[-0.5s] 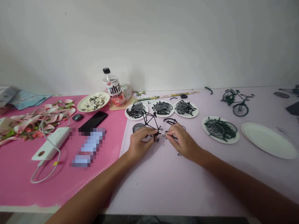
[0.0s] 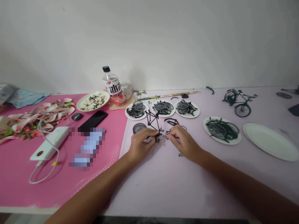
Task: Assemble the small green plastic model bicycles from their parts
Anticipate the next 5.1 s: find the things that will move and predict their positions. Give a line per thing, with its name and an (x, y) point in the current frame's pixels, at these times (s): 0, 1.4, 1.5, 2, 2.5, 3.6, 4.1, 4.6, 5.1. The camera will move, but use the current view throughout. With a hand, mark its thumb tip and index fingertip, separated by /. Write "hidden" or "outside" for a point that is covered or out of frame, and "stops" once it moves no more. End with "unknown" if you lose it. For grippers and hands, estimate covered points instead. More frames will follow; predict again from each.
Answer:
right hand: (169, 135)/(173, 140) (172, 132)/(170, 132) (171, 133)/(170, 134) (171, 134)/(170, 136) (169, 134)/(169, 136) (167, 138)/(168, 142) (168, 137)/(166, 138) stops

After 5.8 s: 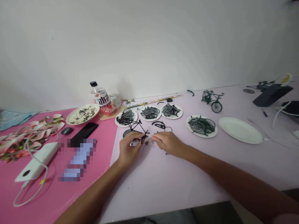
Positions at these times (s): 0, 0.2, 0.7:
right hand: (152, 138)/(157, 146) (153, 138)/(153, 142) (158, 131)/(152, 129)

